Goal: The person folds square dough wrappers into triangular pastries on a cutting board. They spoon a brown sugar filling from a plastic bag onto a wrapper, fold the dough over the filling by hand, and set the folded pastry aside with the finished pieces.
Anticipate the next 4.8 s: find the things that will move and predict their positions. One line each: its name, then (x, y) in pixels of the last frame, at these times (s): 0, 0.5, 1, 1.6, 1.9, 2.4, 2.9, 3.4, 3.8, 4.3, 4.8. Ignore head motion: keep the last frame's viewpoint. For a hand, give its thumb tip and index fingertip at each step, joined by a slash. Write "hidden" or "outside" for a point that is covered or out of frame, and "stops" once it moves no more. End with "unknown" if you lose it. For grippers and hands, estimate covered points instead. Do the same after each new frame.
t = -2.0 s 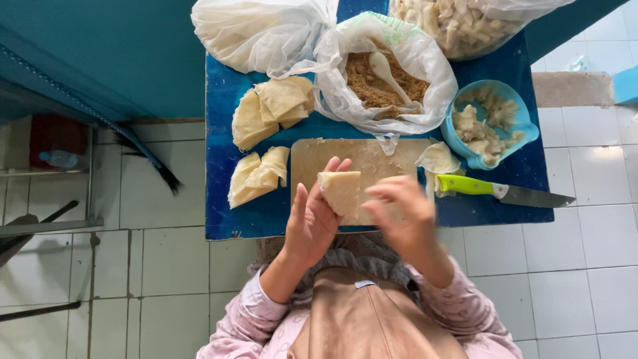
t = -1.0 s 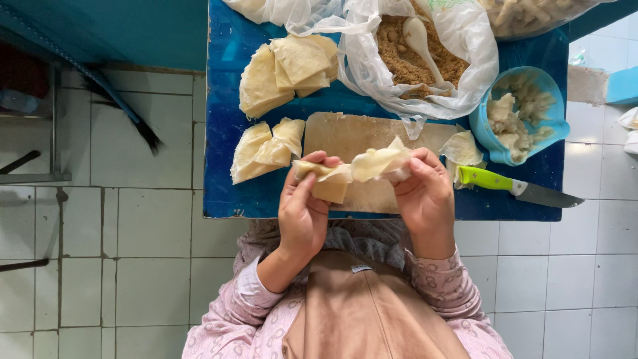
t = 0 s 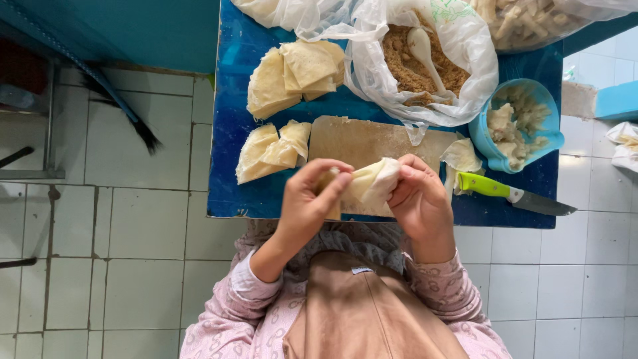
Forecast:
small stack of dough wrappers: (331, 189) (332, 191) (295, 179) (331, 198) (337, 198) (308, 197) (310, 198) (340, 231) (320, 228) (334, 221) (322, 218)
thin dough wrapper: (373, 182) (371, 181) (355, 140) (360, 142) (360, 142) (355, 141) (355, 150) (358, 153) (351, 146) (370, 192) (397, 166)
left hand: (349, 179)/(349, 171) (344, 185)/(342, 173) (301, 176)/(295, 161) (344, 190)/(333, 173) (358, 205)/(350, 179) (314, 192)/(315, 183) (315, 192)/(317, 181) (350, 230)/(353, 221) (337, 219)/(338, 206) (356, 208)/(349, 211) (344, 206)/(343, 201)
right hand: (409, 168)/(402, 169) (398, 171)/(391, 172) (363, 171)/(353, 149) (375, 181)/(375, 178) (375, 192)/(365, 180) (361, 173)/(358, 154) (366, 180)/(362, 162) (363, 222)/(359, 214) (360, 162)/(360, 156) (395, 192)/(392, 186) (407, 168)/(421, 154)

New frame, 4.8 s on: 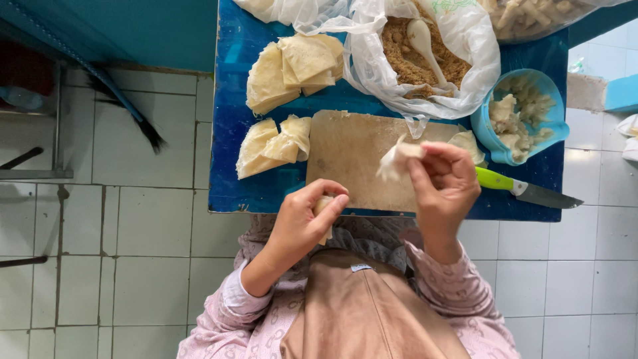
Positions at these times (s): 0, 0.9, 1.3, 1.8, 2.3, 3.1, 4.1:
small stack of dough wrappers: (323, 212) (305, 195) (328, 210) (313, 215) (324, 215) (322, 183) (335, 188)
thin dough wrapper: (398, 160) (347, 146) (354, 141) stops
thin dough wrapper: hidden hidden hidden (362, 202) (355, 201) (356, 161) (355, 152)
left hand: (345, 200)/(343, 195) (324, 183)/(320, 175) (346, 203)/(348, 189) (340, 204)/(343, 200) (347, 204)/(349, 194) (336, 170)/(332, 168) (317, 191)/(321, 152)
right hand: (407, 161)/(422, 147) (353, 171)/(354, 160) (356, 200)/(347, 192) (371, 203)/(371, 198) (370, 183)/(357, 173) (369, 162)/(372, 147) (333, 207)/(347, 191)

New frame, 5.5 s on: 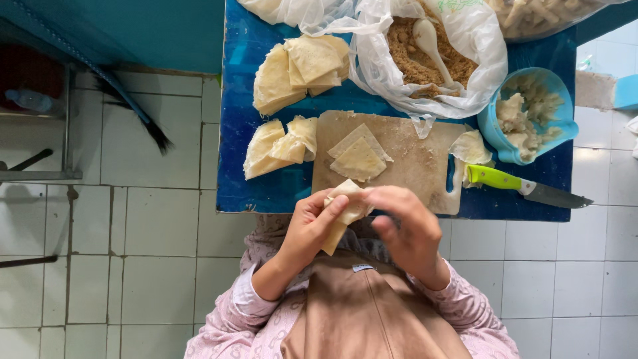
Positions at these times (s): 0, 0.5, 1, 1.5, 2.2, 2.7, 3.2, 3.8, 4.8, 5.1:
small stack of dough wrappers: (337, 217) (329, 198) hidden hidden (338, 188) (340, 184) (345, 189) (330, 193) (279, 127) (273, 144)
thin dough wrapper: (349, 197) (358, 189) (359, 173) (358, 172) (360, 162) stops
left hand: (342, 201)/(356, 195) (351, 190)/(346, 182) (349, 178)/(337, 183) (348, 178)/(331, 190) (316, 190)/(330, 166) (337, 201)/(330, 165) (344, 204)/(335, 165) (315, 187)/(308, 161) (296, 145)/(289, 126) (333, 204)/(336, 191)
right hand: (368, 219)/(367, 196) (373, 186)/(374, 180) (374, 177)/(379, 169) (371, 177)/(373, 173) (337, 212)/(345, 196) (350, 208)/(347, 198) (360, 199)/(354, 199) (369, 190)/(362, 187) (345, 203)/(348, 191) (351, 208)/(355, 196)

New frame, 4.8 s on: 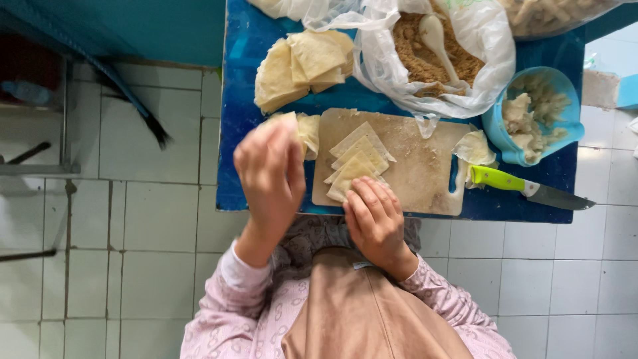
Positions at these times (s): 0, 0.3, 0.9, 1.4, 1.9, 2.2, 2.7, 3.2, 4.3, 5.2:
small stack of dough wrappers: (281, 125) (274, 142) stops
thin dough wrapper: (352, 182) (353, 182) (353, 181) (356, 173) (363, 174) (358, 181) (354, 176) (361, 187) stops
left hand: (298, 144)/(291, 125) (334, 203)/(338, 190) (334, 201)/(333, 193) (338, 182)/(335, 177) (348, 157)/(346, 150) (340, 188)/(340, 179) (338, 174)/(334, 171) (342, 193)/(339, 187) (356, 202)/(358, 184) (352, 200)/(353, 185)
right hand: (347, 202)/(349, 191) (353, 208)/(357, 196) (370, 203)/(372, 193) (375, 183)/(377, 178) (382, 165)/(385, 159) (374, 200)/(374, 191) (373, 188)/(376, 181) (382, 203)/(382, 192) (500, 156)/(521, 152) (430, 187)/(417, 171)

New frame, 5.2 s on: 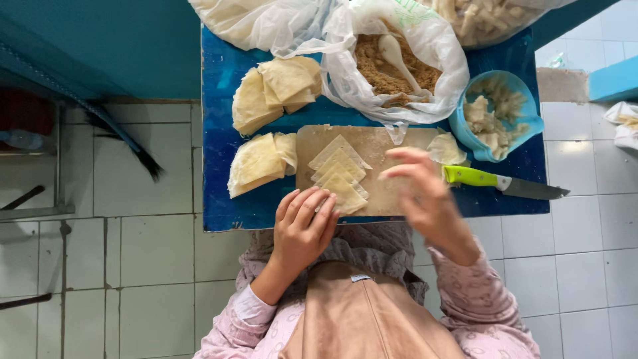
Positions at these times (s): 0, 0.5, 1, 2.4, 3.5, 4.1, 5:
thin dough wrapper: (343, 193) (343, 193) (343, 193) (343, 193) (341, 193) (343, 195) (403, 161)
left hand: (336, 210)/(334, 196) (337, 210)/(333, 194) (339, 212)/(334, 193) (325, 187)/(319, 162) (322, 172)/(316, 166) (323, 171)/(316, 170) (378, 184)/(388, 172)
right hand: (408, 191)/(393, 177) (380, 181)/(357, 162) (382, 167)/(335, 161) (394, 143)/(356, 121) (363, 202)/(359, 182) (371, 202)/(376, 173) (425, 166)/(443, 136)

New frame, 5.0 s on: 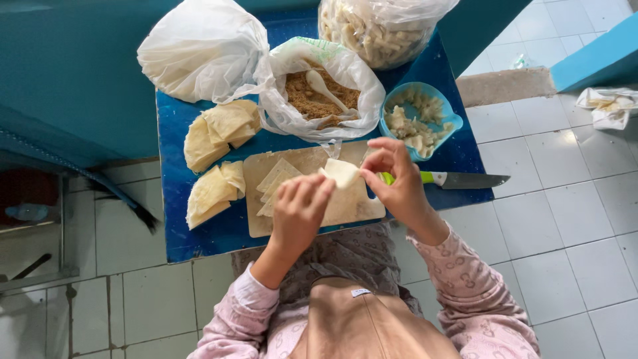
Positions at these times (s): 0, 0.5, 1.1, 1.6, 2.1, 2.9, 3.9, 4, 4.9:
thin dough wrapper: (341, 174) (346, 195) (341, 200) stops
white plastic spoon: (323, 88) (321, 86) (321, 89) (338, 93) (337, 94) (355, 113) (345, 206) (346, 196) (303, 91)
left hand: (324, 198)/(328, 185) (334, 208)/(332, 198) (330, 207)/(327, 206) (325, 206)/(327, 192) (327, 211)/(324, 190) (326, 211)/(322, 189) (330, 215)/(318, 187) (331, 214)/(321, 188) (332, 215)/(328, 208)
right hand: (363, 174)/(370, 145) (336, 93)/(332, 71) (337, 91)/(325, 62) (350, 80)/(353, 54) (352, 77)/(357, 56) (377, 100)/(386, 79) (368, 225)/(366, 225) (368, 212)/(367, 211) (356, 206)/(359, 200)

